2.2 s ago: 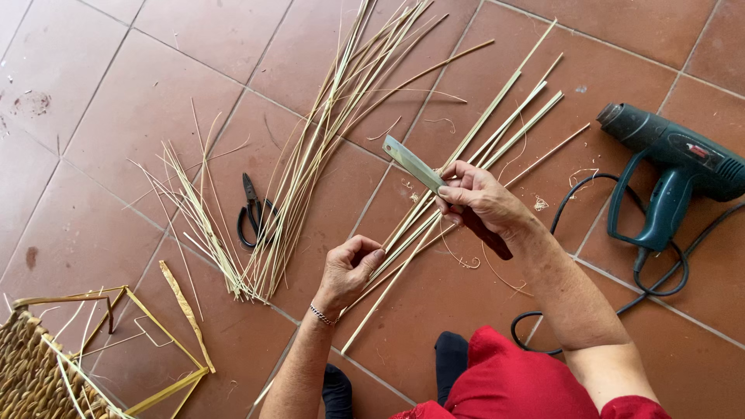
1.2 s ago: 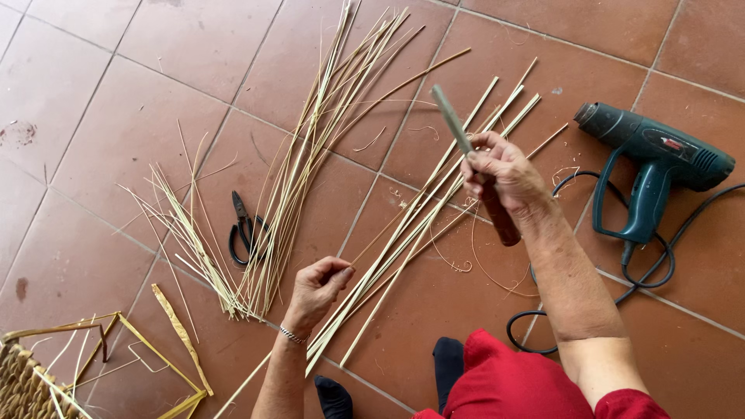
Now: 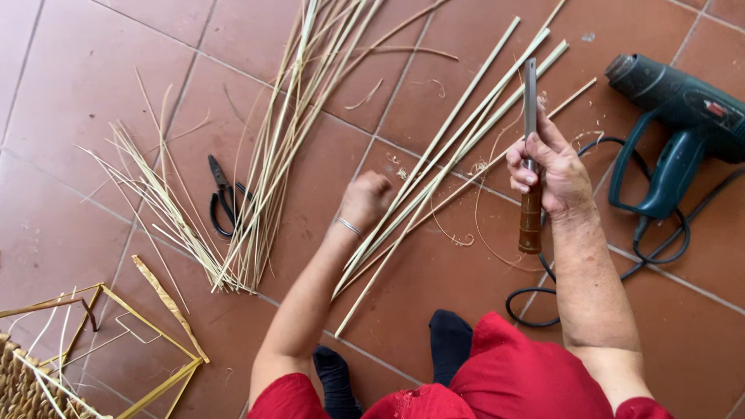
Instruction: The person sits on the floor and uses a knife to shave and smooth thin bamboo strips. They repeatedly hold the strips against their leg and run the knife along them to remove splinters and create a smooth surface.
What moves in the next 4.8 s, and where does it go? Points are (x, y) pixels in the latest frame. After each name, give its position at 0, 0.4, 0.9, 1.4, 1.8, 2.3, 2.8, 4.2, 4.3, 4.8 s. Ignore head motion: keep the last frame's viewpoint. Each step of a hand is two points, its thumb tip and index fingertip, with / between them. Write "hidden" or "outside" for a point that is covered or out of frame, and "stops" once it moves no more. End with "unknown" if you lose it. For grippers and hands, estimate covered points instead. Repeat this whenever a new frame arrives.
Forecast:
wooden-handled knife: (531, 158) (534, 161) (532, 161) (518, 165) (527, 160) (577, 159) (500, 190) (439, 201) (433, 197) (433, 189)
long bamboo strip: (452, 197) (436, 205) (354, 182) (346, 167) (322, 179) (333, 191) (311, 210) (299, 191) (285, 193) (267, 188)
left hand: (394, 190)/(389, 189) (431, 205)/(430, 203) (381, 150)/(377, 140) (347, 163)/(346, 163) (326, 171)/(324, 170) (294, 194)/(294, 192) (301, 173)/(310, 168) (283, 339)/(278, 341) (296, 345)/(291, 348) (309, 349)/(307, 350)
right hand: (534, 134)/(530, 100) (550, 132)/(515, 118) (554, 132)/(518, 116) (533, 141)/(503, 119) (548, 130)/(514, 113) (614, 137)/(572, 88) (510, 173)/(484, 134) (449, 168)/(409, 158) (444, 164)/(402, 158) (442, 155)/(400, 146)

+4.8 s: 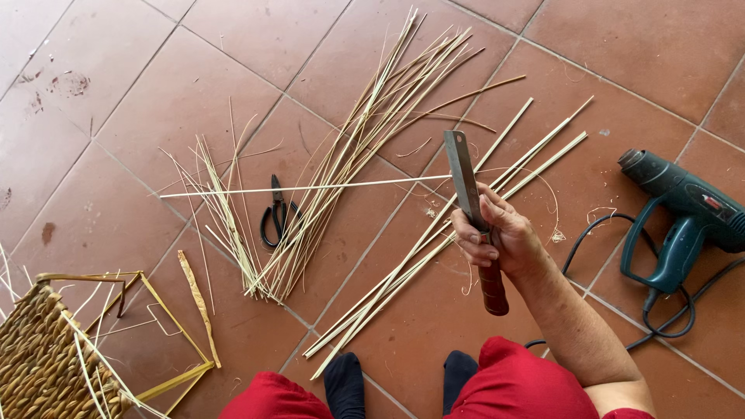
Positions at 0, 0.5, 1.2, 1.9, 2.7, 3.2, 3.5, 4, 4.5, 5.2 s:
wooden-handled knife: (476, 221) (451, 182) (381, 144) (437, 389) outside outside outside outside outside outside
long bamboo strip: (363, 184) (314, 163) (256, 135) (259, 286) outside outside outside outside outside outside
left hand: (305, 373)/(302, 374) (319, 338)/(318, 338) (315, 385)/(315, 383) (247, 388)/(245, 377) outside outside outside outside outside outside
right hand: (489, 194)/(454, 182) (463, 154)/(433, 147) (393, 118)/(368, 113) (465, 360)/(401, 299) outside outside outside outside unknown

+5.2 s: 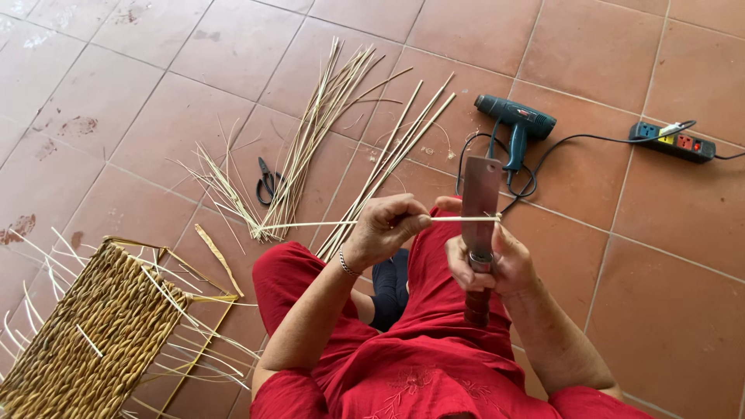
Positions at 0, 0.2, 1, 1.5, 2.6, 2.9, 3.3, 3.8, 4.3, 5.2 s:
wooden-handled knife: (480, 242) (476, 238) (461, 237) (443, 245) (457, 241) (467, 244) (452, 245) (438, 250) (453, 247) (449, 239)
long bamboo strip: (378, 221) (375, 218) (377, 223) (388, 226) (429, 222) (445, 226) (452, 226) (460, 231) (475, 226) (474, 208)
left hand: (430, 220)/(425, 218) (428, 218)/(423, 217) (419, 221)/(417, 219) (423, 228)/(419, 226) (410, 231)/(415, 222) (402, 231)/(400, 230) (410, 233)/(408, 232) (420, 236)/(415, 233) (400, 233)/(397, 233) (405, 230)/(407, 220)
right hand: (502, 226)/(442, 207) (502, 222)/(436, 209) (479, 217)/(426, 208) (461, 227)/(427, 217) (478, 219)/(439, 228) (489, 227)/(425, 223) (472, 229)/(420, 224) (458, 235)/(424, 226) (474, 230)/(412, 224) (468, 215)/(426, 212)

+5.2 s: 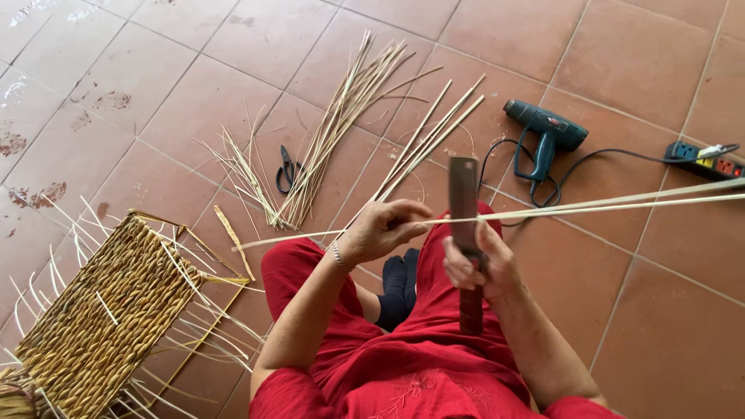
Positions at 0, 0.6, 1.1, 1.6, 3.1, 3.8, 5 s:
wooden-handled knife: (467, 244) (447, 260) (491, 237) (465, 236) (417, 245) (490, 194) (482, 189)
long bamboo strip: (495, 215) (491, 239) (468, 192) (473, 198) (442, 205) (416, 180) (378, 170)
thin split bamboo strip: hidden (476, 292) (356, 315) (335, 260) (315, 267) hidden hidden
left hand: (422, 231)/(424, 221) (426, 238)/(424, 235) (411, 215)/(416, 205) (408, 227)/(409, 217) (400, 228)/(397, 227) (262, 209)/(261, 206) (217, 176)/(224, 158)
right hand: (489, 222)/(445, 215) (471, 242)/(437, 233) (517, 219)/(463, 196) (486, 214)/(443, 203) (421, 224)/(407, 224) (513, 180)/(488, 178) (502, 166)/(476, 164)

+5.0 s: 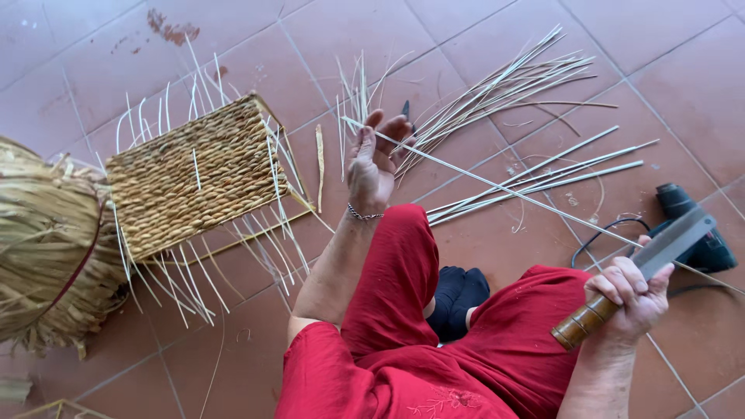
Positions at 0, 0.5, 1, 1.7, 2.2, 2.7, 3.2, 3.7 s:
wooden-handled knife: (634, 276) (648, 351) outside (636, 401) (635, 402) (629, 401) (617, 396) (626, 398)
long bamboo strip: (533, 201) (502, 231) (549, 297) (535, 290) (538, 291) (536, 292) (529, 292) (501, 289)
left hand: (366, 128)/(380, 112) (567, 297)/(588, 276) (624, 345)/(626, 337) (598, 339)/(601, 331) (597, 347)/(599, 337) (595, 344)/(597, 335) (592, 348)/(595, 343) (568, 344)/(561, 332)
right hand: (676, 265)/(646, 248) (705, 350)/(651, 289) outside/(647, 342) (678, 407)/(620, 344) (676, 411)/(613, 346) (666, 409)/(610, 346) (654, 405)/(607, 349) (671, 410)/(587, 333)

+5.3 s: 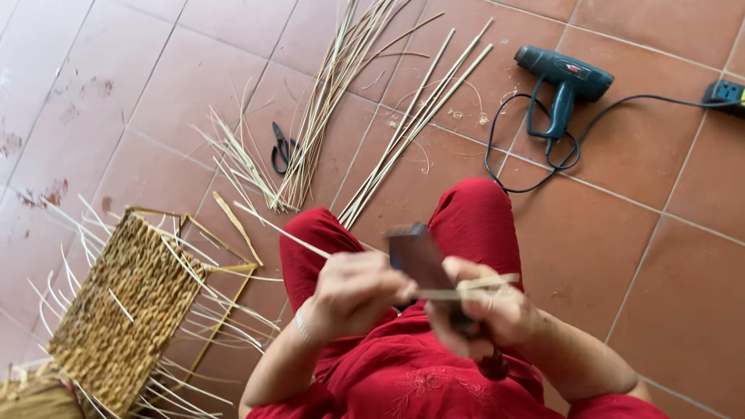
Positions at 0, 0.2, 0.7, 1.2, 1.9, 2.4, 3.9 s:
wooden-handled knife: (445, 298) hidden hidden hidden (524, 263) (518, 171) (460, 179)
long bamboo strip: (367, 276) (312, 319) (319, 331) (334, 323) (395, 287) (403, 236) (423, 171)
left hand: (404, 296)/(399, 291) (386, 398)/(385, 385) (383, 417)/(382, 411) outside/(393, 402) (375, 273)/(373, 267) (358, 234)/(351, 229) (361, 191)/(358, 190)
right hand: (465, 288)/(426, 297) (452, 416)/(410, 418) outside outside (563, 253)/(487, 258) (545, 144)/(487, 149) (472, 157)/(436, 162)

